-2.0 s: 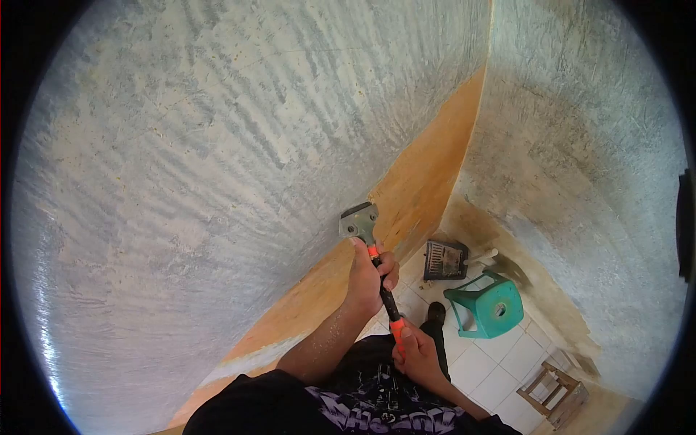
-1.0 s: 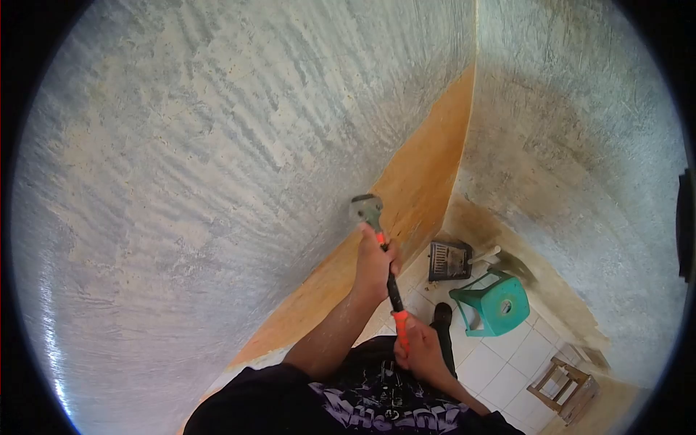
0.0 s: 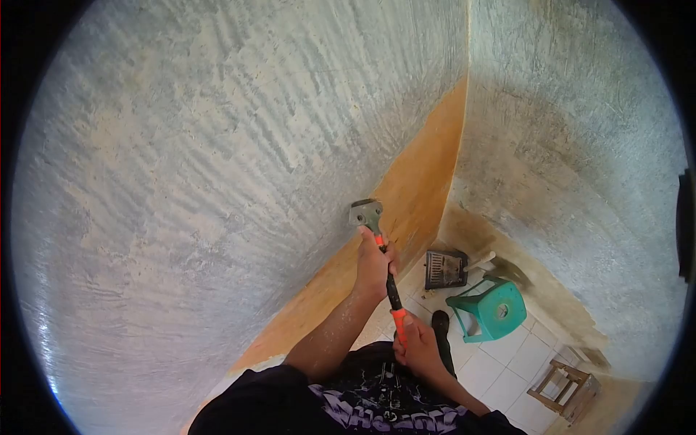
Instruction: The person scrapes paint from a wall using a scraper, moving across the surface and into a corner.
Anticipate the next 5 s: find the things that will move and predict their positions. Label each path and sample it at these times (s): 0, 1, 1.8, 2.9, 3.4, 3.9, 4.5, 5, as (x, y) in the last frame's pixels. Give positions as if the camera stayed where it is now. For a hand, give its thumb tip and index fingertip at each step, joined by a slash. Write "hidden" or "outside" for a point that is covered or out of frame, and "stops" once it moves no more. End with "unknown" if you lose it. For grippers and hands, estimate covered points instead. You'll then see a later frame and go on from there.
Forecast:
left hand: (358, 227)/(385, 242) (364, 218)/(389, 235) (366, 219)/(393, 234) (379, 220)/(396, 234) (380, 218)/(397, 232) (362, 229)/(382, 241) (367, 221)/(390, 236) (370, 220)/(393, 233)
right hand: (407, 318)/(391, 313) (414, 313)/(396, 310) (418, 311)/(401, 310) (409, 309)/(390, 298) (410, 303)/(390, 296) (399, 324)/(402, 304) (410, 313)/(409, 297) (417, 308)/(416, 290)

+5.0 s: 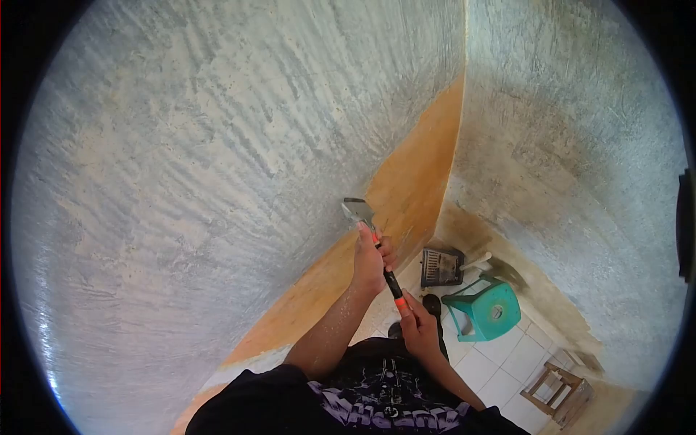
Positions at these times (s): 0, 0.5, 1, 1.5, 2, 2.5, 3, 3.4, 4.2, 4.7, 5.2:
paint scraper with orange and black handle: (387, 273) (387, 275) (387, 271) (385, 272) (392, 265) (398, 253) (396, 254) (402, 246) (419, 223) (413, 235) (394, 256)
right hand: (404, 311)/(404, 293) (402, 311)/(403, 295) (399, 309)/(400, 292) (399, 307)/(400, 291) (405, 305)/(406, 287) (408, 295)/(409, 278) (410, 293)/(413, 276) (416, 286)/(417, 267) (429, 271)/(427, 252) (426, 280)/(423, 263) (408, 295)/(405, 277)

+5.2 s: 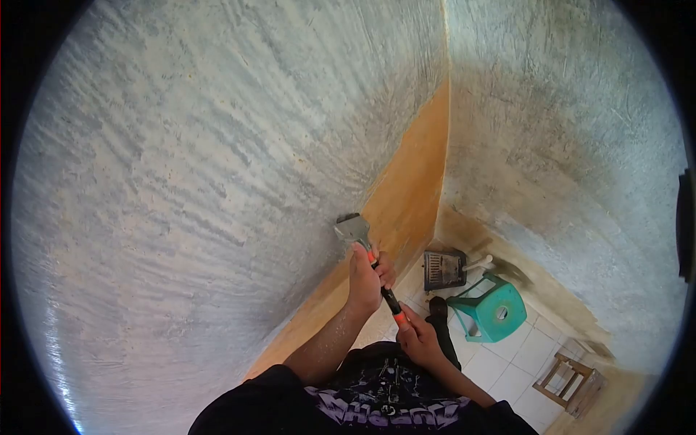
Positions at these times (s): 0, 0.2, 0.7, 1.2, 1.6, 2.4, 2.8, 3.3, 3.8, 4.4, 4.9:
paint scraper with orange and black handle: (385, 290) (381, 297) (391, 283) (385, 291) (391, 286) (395, 284) (398, 276) (403, 273) (409, 262) (415, 256) (415, 251)
left hand: (351, 241)/(376, 254) (349, 245)/(374, 259) (358, 231)/(383, 245) (347, 245)/(374, 256) (351, 237)/(379, 248) (358, 230)/(383, 244) (362, 223)/(386, 238) (366, 218)/(391, 233) (370, 214)/(396, 228) (378, 201)/(404, 217) (380, 196)/(405, 213)
right hand: (403, 325)/(399, 306) (399, 331)/(396, 311) (405, 318)/(402, 300) (401, 321)/(400, 303) (409, 314)/(406, 298) (412, 314)/(408, 297) (416, 306)/(410, 292) (422, 304)/(417, 290) (424, 304)/(419, 290) (431, 292)/(425, 279) (430, 291)/(425, 277)

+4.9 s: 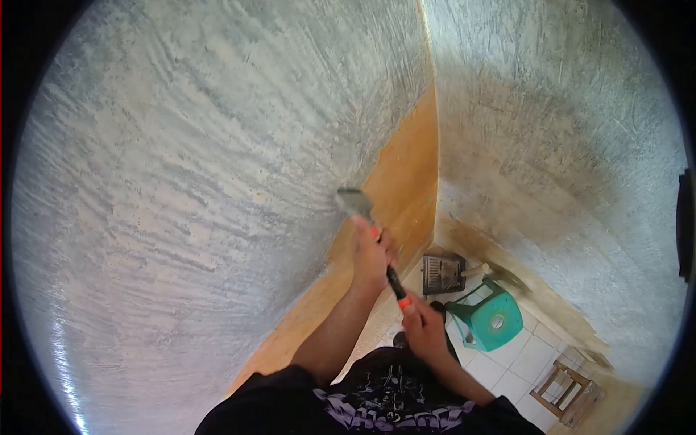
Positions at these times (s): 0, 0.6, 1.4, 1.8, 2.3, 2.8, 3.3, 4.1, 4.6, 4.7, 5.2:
paint scraper with orange and black handle: (390, 272) (395, 266) (396, 268) (403, 260) (402, 255) (404, 256) (416, 237) (426, 226) (428, 225) (431, 214) (432, 213)
left hand: (353, 217)/(380, 234) (357, 212)/(382, 229) (362, 205)/(388, 221) (364, 204)/(388, 221) (367, 194)/(392, 211) (371, 197)/(396, 214) (379, 180)/(404, 198) (392, 162)/(415, 182) (395, 163)/(419, 184) (400, 148)/(423, 170) (404, 152)/(424, 176)
right hand: (406, 311)/(403, 295) (409, 307)/(404, 291) (412, 305)/(407, 290) (418, 298)/(414, 283) (417, 294)/(415, 279) (421, 295)/(419, 277) (431, 278)/(425, 264) (439, 263)/(434, 251) (445, 264)/(438, 251) (445, 252)/(436, 245) (446, 256)/(438, 247)

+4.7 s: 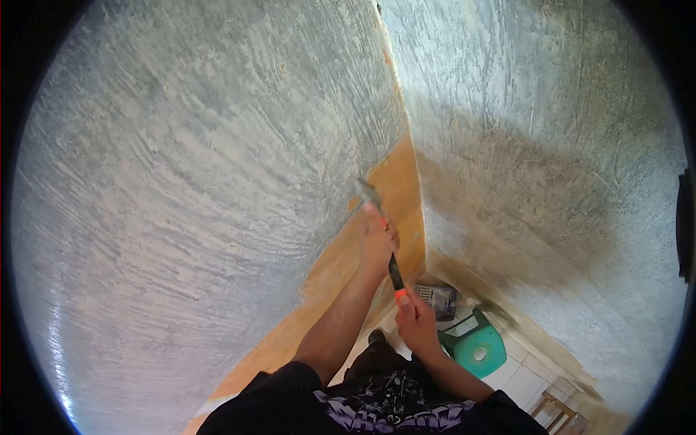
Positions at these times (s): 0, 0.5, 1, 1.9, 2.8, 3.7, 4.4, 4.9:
paint scraper with orange and black handle: (393, 262) (395, 261) (406, 242) (395, 260) (399, 256) (403, 247) stops
left hand: (365, 201)/(388, 220) (370, 204)/(389, 226) (383, 181)/(400, 200) (372, 208)/(393, 219) (374, 203)/(394, 216) (381, 193)/(398, 207) (386, 184)/(401, 203) (384, 185)/(400, 204)
right hand: (404, 297)/(399, 289) (405, 301)/(402, 291) (413, 280)/(406, 272) (409, 299)/(403, 286) (416, 286)/(406, 276) (419, 281)/(407, 274) stops

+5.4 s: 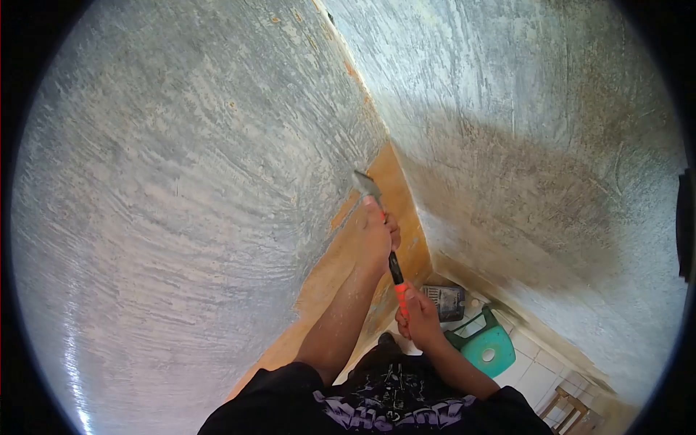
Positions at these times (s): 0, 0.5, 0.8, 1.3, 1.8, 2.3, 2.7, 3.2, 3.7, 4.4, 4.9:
paint scraper with orange and black handle: (393, 258) (396, 253) (403, 239) (396, 254) (408, 235) (392, 258) (396, 250) (407, 230) (402, 239) (409, 230) (405, 240)
left hand: (364, 195)/(384, 212) (366, 192)/(388, 210) (376, 180)/(396, 197) (367, 195)/(386, 211) (380, 174)/(399, 191) (361, 198)/(383, 212) (368, 190)/(388, 205) (381, 168)/(395, 190) (381, 171)/(395, 191) (389, 160)/(403, 183) (382, 173)/(397, 196)
right hand: (408, 292)/(398, 282) (412, 288)/(400, 282) (418, 276)/(405, 271) (413, 290)/(402, 283) (425, 269)/(411, 263) (409, 295)/(398, 287) (414, 284)/(402, 278) (425, 265)/(408, 264) (418, 272)/(404, 274) (422, 267)/(405, 264) (425, 270)/(405, 267)

